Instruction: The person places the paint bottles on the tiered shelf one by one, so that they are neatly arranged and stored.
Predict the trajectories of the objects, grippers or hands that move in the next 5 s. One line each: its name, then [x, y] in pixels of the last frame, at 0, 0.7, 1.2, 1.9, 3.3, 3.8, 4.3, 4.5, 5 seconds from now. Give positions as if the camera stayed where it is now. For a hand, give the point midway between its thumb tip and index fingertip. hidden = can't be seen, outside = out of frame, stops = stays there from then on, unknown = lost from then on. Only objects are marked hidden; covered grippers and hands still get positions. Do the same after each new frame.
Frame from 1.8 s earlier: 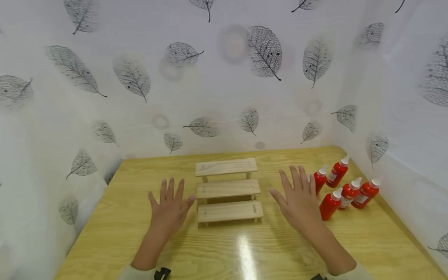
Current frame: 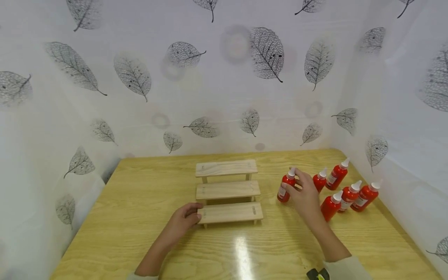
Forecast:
red paint bottle with white cap: [286, 187] [256, 165] [232, 157] [222, 155] stops
red paint bottle with white cap: [330, 206] [330, 206] [330, 206] [330, 206] [330, 206] [329, 207] [328, 207] [328, 208] [315, 195]
right hand: [288, 175] [257, 152] [230, 146] [222, 143] [343, 187] [335, 201] [333, 198] [333, 196] [320, 183]

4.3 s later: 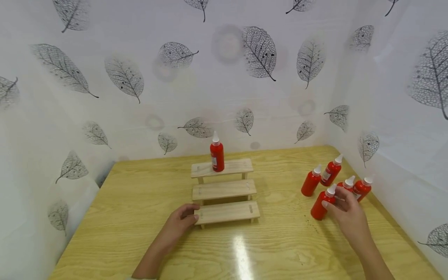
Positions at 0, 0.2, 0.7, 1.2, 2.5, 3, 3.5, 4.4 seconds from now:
red paint bottle with white cap: [323, 204] [322, 204] [310, 192] [286, 177] [239, 153] stops
right hand: [328, 194] [328, 192] [314, 180] [290, 165] [238, 142] [249, 142] [305, 154] [314, 172]

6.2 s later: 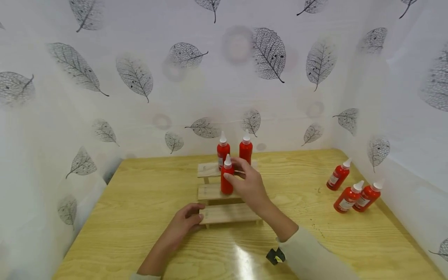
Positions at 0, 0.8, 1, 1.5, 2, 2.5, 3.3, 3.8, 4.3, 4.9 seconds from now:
red paint bottle with white cap: [348, 198] [348, 198] [348, 198] [348, 198] [352, 199] [342, 194] [285, 186] [261, 178] [248, 177] [249, 177]
right hand: [225, 168] [251, 169] [283, 167] [354, 178] [357, 187] [341, 182] [287, 172] [260, 166] [247, 164] [251, 168]

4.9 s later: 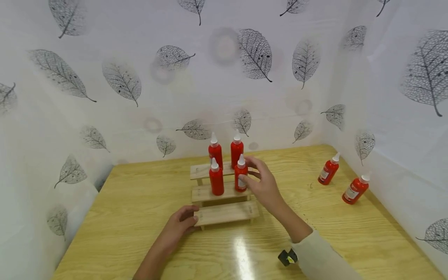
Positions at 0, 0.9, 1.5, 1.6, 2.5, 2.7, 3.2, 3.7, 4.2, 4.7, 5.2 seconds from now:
red paint bottle with white cap: [356, 190] [356, 190] [356, 190] [356, 189] [346, 188] [336, 185] [305, 182] [267, 188] [231, 200] [219, 202] [218, 203]
right hand: [242, 167] [343, 168] [364, 178] [364, 177] [357, 175] [348, 172] [312, 170] [270, 177] [229, 190] [216, 194] [214, 196]

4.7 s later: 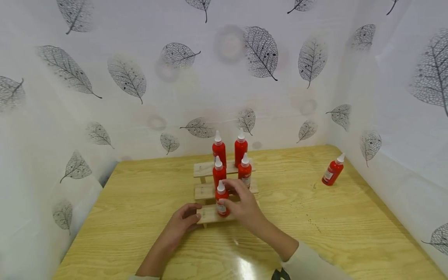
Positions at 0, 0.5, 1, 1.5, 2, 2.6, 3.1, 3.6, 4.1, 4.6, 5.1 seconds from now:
red paint bottle with white cap: [333, 171] [333, 171] [333, 171] [333, 171] [333, 171] [335, 172] [335, 171] [327, 171] [312, 168] [297, 173] [274, 186]
right hand: [219, 192] [217, 194] [236, 181] [305, 153] [350, 149] [342, 160] [338, 160] [332, 158] [314, 158] [298, 163] [275, 177]

